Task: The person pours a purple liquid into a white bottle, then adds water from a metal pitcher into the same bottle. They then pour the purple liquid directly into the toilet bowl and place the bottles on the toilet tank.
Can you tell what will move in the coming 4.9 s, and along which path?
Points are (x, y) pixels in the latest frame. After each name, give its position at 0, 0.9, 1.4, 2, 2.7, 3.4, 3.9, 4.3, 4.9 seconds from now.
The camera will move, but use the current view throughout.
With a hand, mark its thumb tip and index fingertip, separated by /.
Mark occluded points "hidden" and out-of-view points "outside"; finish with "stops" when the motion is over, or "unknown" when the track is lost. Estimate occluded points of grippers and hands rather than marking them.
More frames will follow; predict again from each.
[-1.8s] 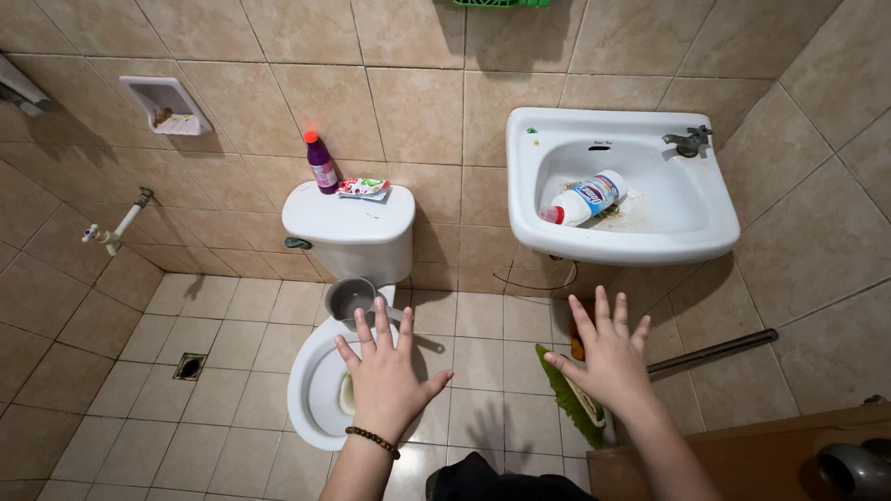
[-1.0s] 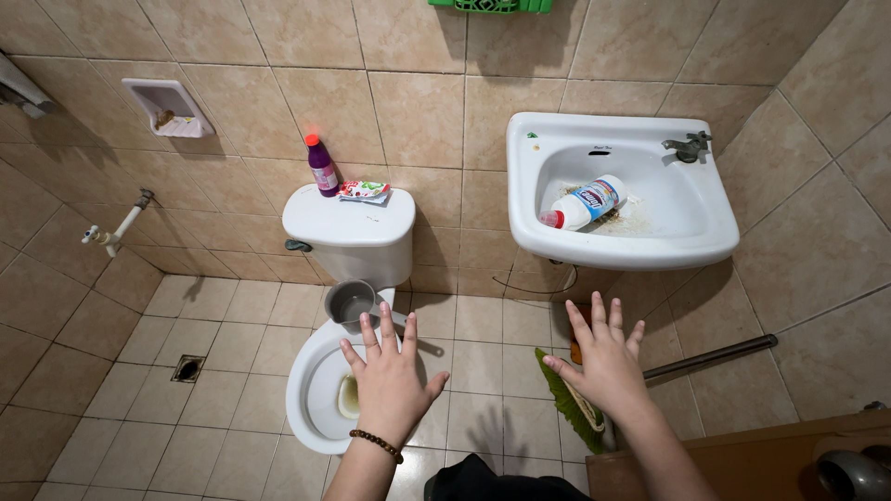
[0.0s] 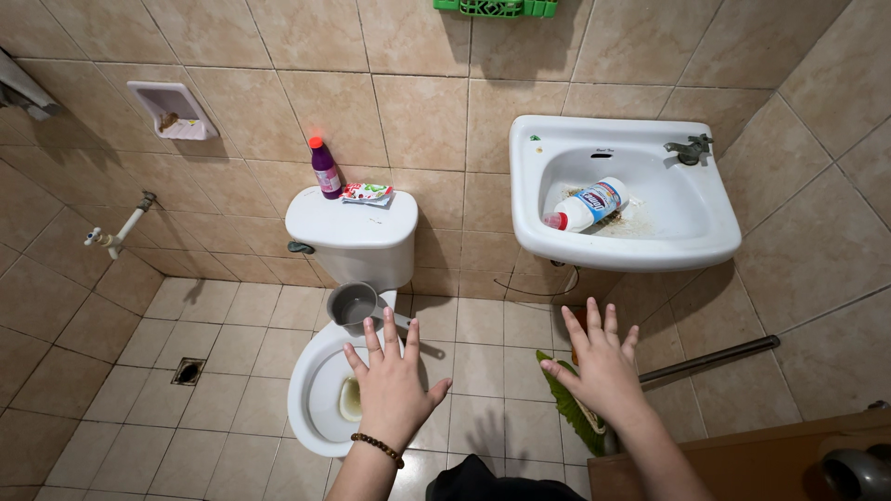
white Domex bottle with red nozzle: (590, 205) (590, 205) (590, 205) (581, 218) (544, 190) (379, 230) (378, 244) (345, 229) (324, 236)
clear plastic cap: (550, 220) (550, 220) (550, 220) (542, 239) (554, 167) (420, 183) (421, 200) (407, 213) hidden
left hand: (446, 385)/(413, 319) (379, 400)/(358, 344) (371, 367)/(356, 320) (391, 308)/(386, 264) (426, 264)/(418, 208) (368, 242)/(356, 202) (364, 253)/(360, 216) (357, 243)/(354, 194) (351, 220)/(350, 190)
right hand: (540, 362)/(565, 305) (476, 363)/(492, 310) (458, 320)/(472, 276) (576, 232)/(558, 209) (519, 198)/(555, 150) (405, 187)/(403, 198) (407, 210)/(413, 221) (398, 212)/(404, 221) (397, 201)/(403, 218)

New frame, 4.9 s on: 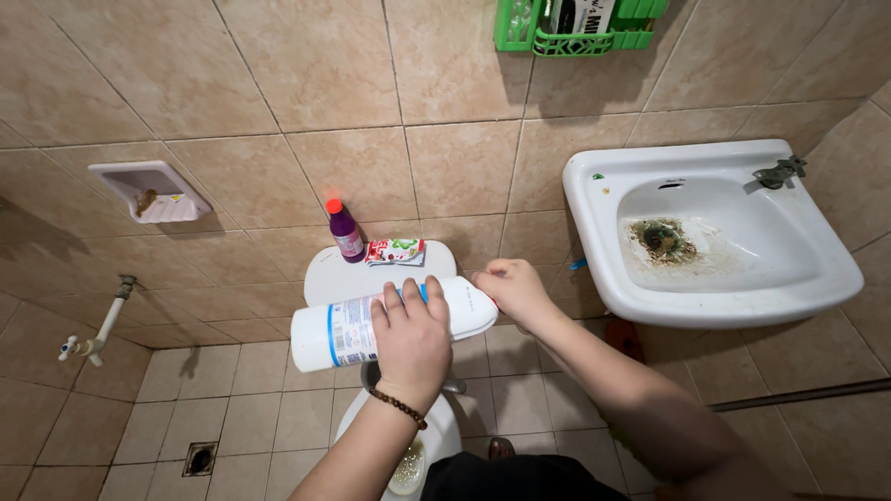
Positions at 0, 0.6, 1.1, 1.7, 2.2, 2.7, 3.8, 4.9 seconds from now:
white Domex bottle with red nozzle: (390, 326) (400, 335) (402, 357) (467, 378) (589, 342) (508, 317) (481, 299) (520, 359)
clear plastic cap: hidden hidden hidden (419, 312) (507, 321) (595, 291) hidden (568, 281)
left hand: (431, 313)/(426, 277) (431, 340)/(422, 288) (431, 365)/(414, 311) (474, 394)/(468, 342) (521, 361)/(504, 288) (539, 330)/(530, 287) (537, 332)/(534, 303) (559, 337)/(533, 317)
right hand: (472, 274)/(480, 292) (479, 261)/(487, 292) (459, 288)/(472, 308) (475, 388)/(465, 312) (582, 377)/(571, 319) (603, 301)/(593, 273) (571, 382)/(565, 363) (555, 282)/(549, 284)

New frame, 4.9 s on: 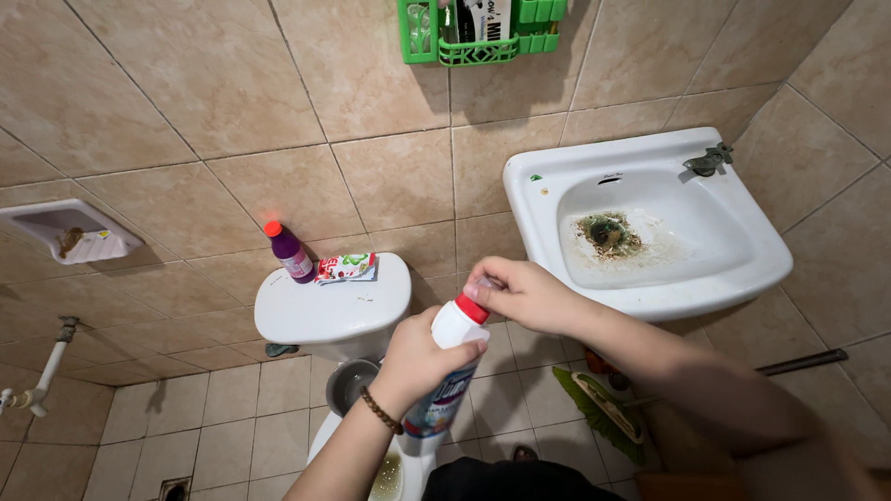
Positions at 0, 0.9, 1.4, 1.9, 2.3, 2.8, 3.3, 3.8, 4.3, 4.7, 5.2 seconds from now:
white Domex bottle with red nozzle: (444, 373) (494, 364) (478, 341) (489, 338) (439, 307) (407, 290) (408, 333) (417, 351) (456, 372) (495, 372) (507, 353)
clear plastic cap: (482, 291) (550, 247) (562, 220) (543, 189) stops
left hand: (480, 348)/(459, 328) (500, 336)/(509, 318) (498, 312)/(484, 295) (500, 313)/(489, 293) (476, 347)/(488, 287) (482, 328)/(486, 289) (478, 372)/(478, 347) (479, 388)/(478, 366) (484, 368)/(471, 340) (480, 367)/(488, 320) (515, 369)/(441, 314)
right hand: (470, 293)/(470, 294) (544, 276)/(528, 241) (551, 233)/(558, 208) (539, 200)/(545, 173) (529, 353)/(513, 326) (507, 372)/(503, 356) (520, 399)/(515, 379) (522, 408)/(517, 393) (534, 288)/(514, 310) (508, 417)/(491, 334) (520, 376)/(521, 332)

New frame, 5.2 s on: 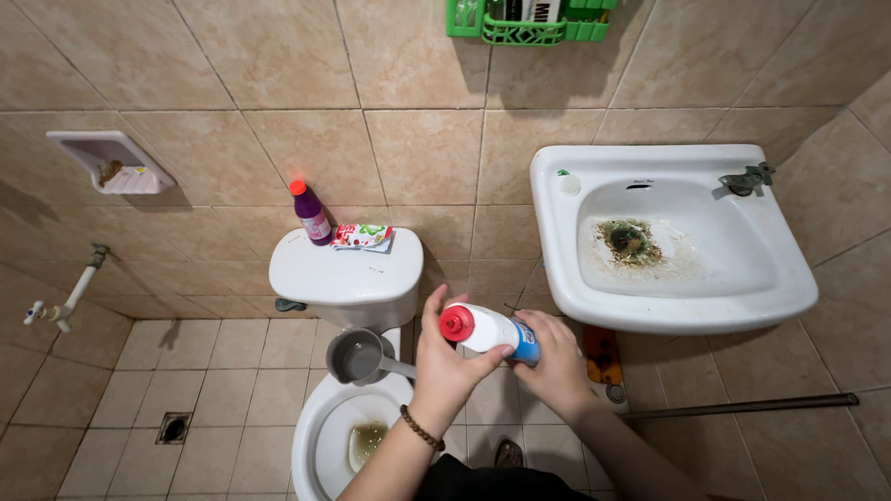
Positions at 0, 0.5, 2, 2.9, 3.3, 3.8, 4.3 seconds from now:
white Domex bottle with red nozzle: (503, 335) (487, 347) (358, 432) (273, 234) (283, 198) (307, 187) (301, 191)
purple bottle: (312, 216) (312, 216) (312, 216) (312, 216) (331, 221) (360, 203) (360, 242)
orange-red screw cap: (298, 188) (298, 188) (298, 188) (298, 188) (324, 197) (359, 170) (367, 207)
left hand: (508, 350)/(443, 287) (507, 361)/(457, 305) (373, 440)/(344, 425) (309, 257)/(275, 248) (309, 217)/(287, 198) (326, 207)/(301, 184) (373, 279)/(348, 244)
right hand: (513, 360)/(520, 317) (492, 369)/(505, 331) (394, 470)/(385, 434) (361, 242)/(364, 219) (328, 215)/(337, 200) (371, 201)/(384, 189) (372, 230)/(388, 227)

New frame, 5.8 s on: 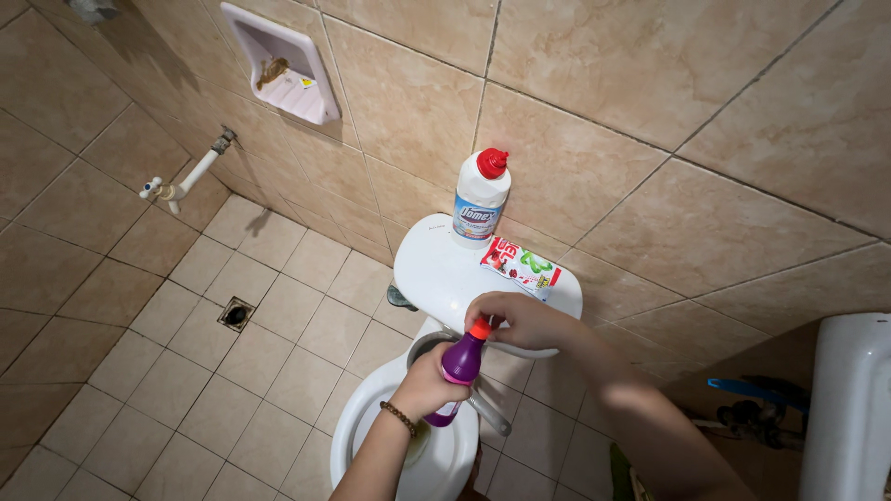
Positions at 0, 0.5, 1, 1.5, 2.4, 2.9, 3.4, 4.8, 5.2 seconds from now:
white Domex bottle with red nozzle: (480, 200) (480, 200) (480, 200) (480, 200) (473, 199) (552, 418) outside outside outside
purple bottle: (454, 376) (442, 363) (441, 346) (479, 316) (605, 326) (683, 359) (735, 479) outside outside
orange-red screw cap: (480, 328) (490, 287) stops
left hand: (470, 394)/(466, 361) (459, 382)/(445, 340) (458, 361)/(442, 323) (499, 326)/(468, 296) (479, 207)/(457, 173) (548, 409)/(543, 340) outside/(583, 431) outside/(639, 453) outside/(645, 445)
right hand: (484, 340)/(469, 328) (489, 307)/(482, 285) (480, 297)/(485, 283) (480, 348)/(494, 299) (579, 349)/(609, 309) (637, 379)/(691, 314) (705, 463)/(746, 397) outside outside

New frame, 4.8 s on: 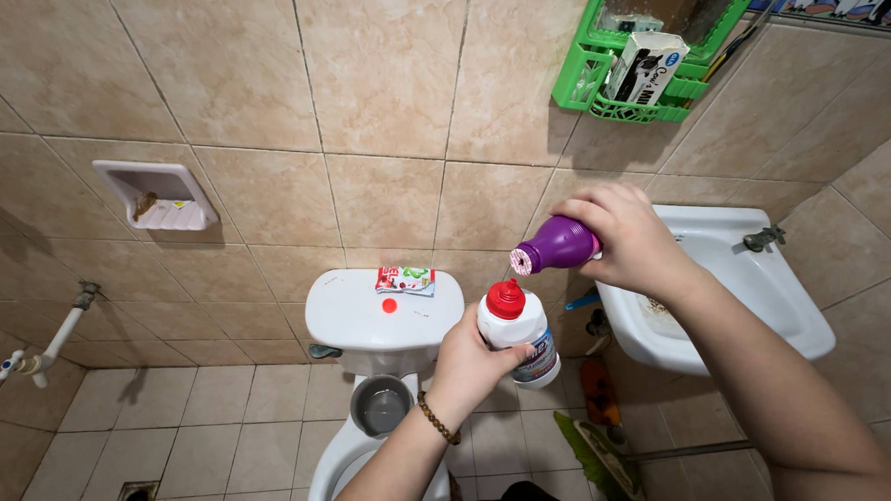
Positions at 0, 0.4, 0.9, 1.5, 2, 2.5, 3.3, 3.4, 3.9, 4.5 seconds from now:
purple bottle: (561, 244) (564, 239) (567, 236) (570, 235) (572, 233) stops
left hand: (531, 351)/(506, 310) (534, 344)/(507, 304) (537, 340)/(512, 298) (538, 339)/(511, 295) stops
right hand: (573, 264)/(556, 213) (575, 259)/(562, 209) (577, 258)/(565, 205) (579, 255)/(567, 205) (581, 255)/(569, 204) (583, 252)/(570, 201) stops

